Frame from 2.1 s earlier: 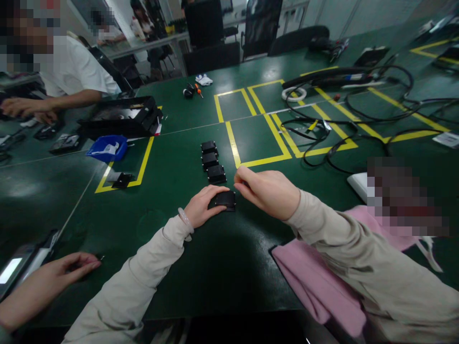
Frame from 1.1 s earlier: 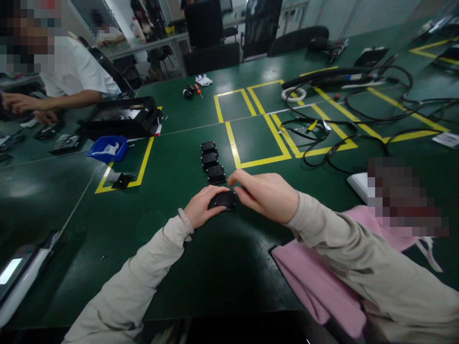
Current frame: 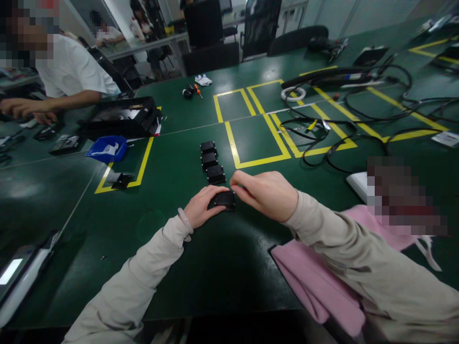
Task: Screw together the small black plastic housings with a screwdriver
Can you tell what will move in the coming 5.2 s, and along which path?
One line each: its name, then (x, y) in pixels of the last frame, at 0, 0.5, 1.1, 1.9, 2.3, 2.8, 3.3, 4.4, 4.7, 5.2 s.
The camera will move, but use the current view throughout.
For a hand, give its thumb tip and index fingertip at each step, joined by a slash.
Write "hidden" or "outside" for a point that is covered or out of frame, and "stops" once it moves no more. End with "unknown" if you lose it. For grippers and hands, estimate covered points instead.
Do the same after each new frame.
right hand: (231, 187)/(233, 185) (232, 188)/(230, 184) (235, 185)/(231, 182) (232, 189)/(228, 184) (232, 189)/(231, 183) (229, 189)/(232, 186) (230, 187)/(233, 184) (236, 185)/(231, 183) (239, 180)/(235, 178) (236, 183)/(232, 182)

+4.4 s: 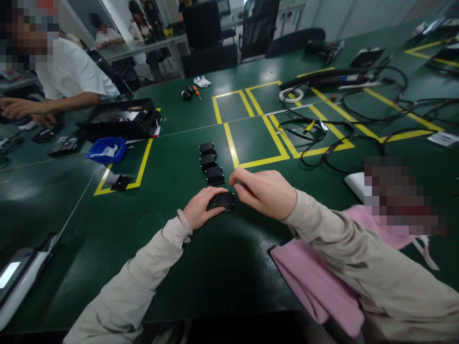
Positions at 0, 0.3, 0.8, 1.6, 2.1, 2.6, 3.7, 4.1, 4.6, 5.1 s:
small dark-handled screwdriver: hidden (250, 182) hidden hidden hidden hidden hidden (255, 180) (249, 174) (247, 172)
tiny silver screw: (232, 204) (232, 204) (232, 204) hidden hidden hidden hidden (214, 193) hidden hidden
left hand: (225, 207)/(227, 192) (224, 207)/(226, 193) (224, 207)/(226, 193) (227, 208)/(229, 193) (227, 208)/(228, 193) (225, 207)/(227, 193) (232, 205)/(231, 202) (213, 194)/(212, 195) (139, 196)/(138, 195) (137, 196)/(136, 194)
right hand: (235, 185)/(231, 184) (238, 180)/(235, 179) (235, 183)/(232, 182) (231, 187)/(238, 187) (233, 189)/(230, 186) (231, 191)/(230, 187) (231, 190)/(228, 189) (250, 169)/(238, 169) (241, 167)/(235, 165) (237, 170)/(238, 174)

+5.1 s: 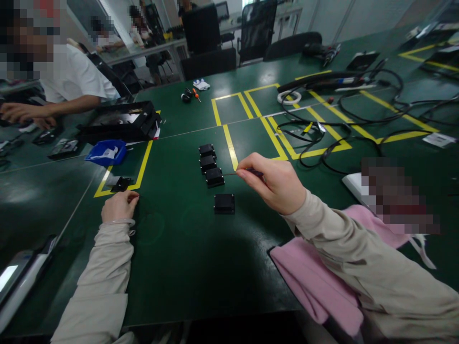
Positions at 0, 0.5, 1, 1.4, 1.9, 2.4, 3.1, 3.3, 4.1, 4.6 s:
small dark-handled screwdriver: (247, 173) (248, 172) (249, 177) (248, 178) (246, 180) (240, 190) (240, 192) stops
left hand: (138, 197)/(137, 196) (168, 190)/(168, 182) (227, 210)/(229, 192) stops
right hand: (238, 172)/(238, 175) (238, 170)/(242, 170) (238, 171)/(241, 174) (236, 174)/(240, 177) (235, 175)/(239, 178) (232, 178)/(242, 180) (238, 180)/(231, 174) (235, 182)/(235, 180) stops

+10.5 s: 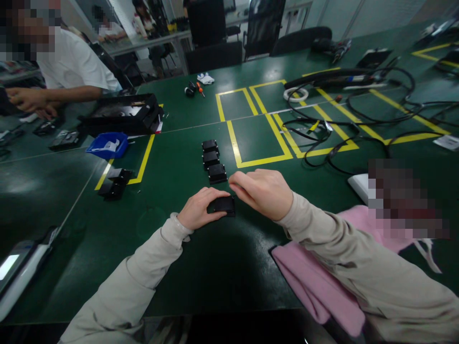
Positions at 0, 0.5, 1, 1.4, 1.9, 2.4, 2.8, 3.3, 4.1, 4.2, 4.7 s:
right hand: (231, 184)/(232, 183) (233, 182)/(228, 179) (231, 183)/(231, 181) (232, 181)/(231, 178) (218, 182)/(223, 179) (222, 178)/(221, 173) (225, 178)/(223, 174) stops

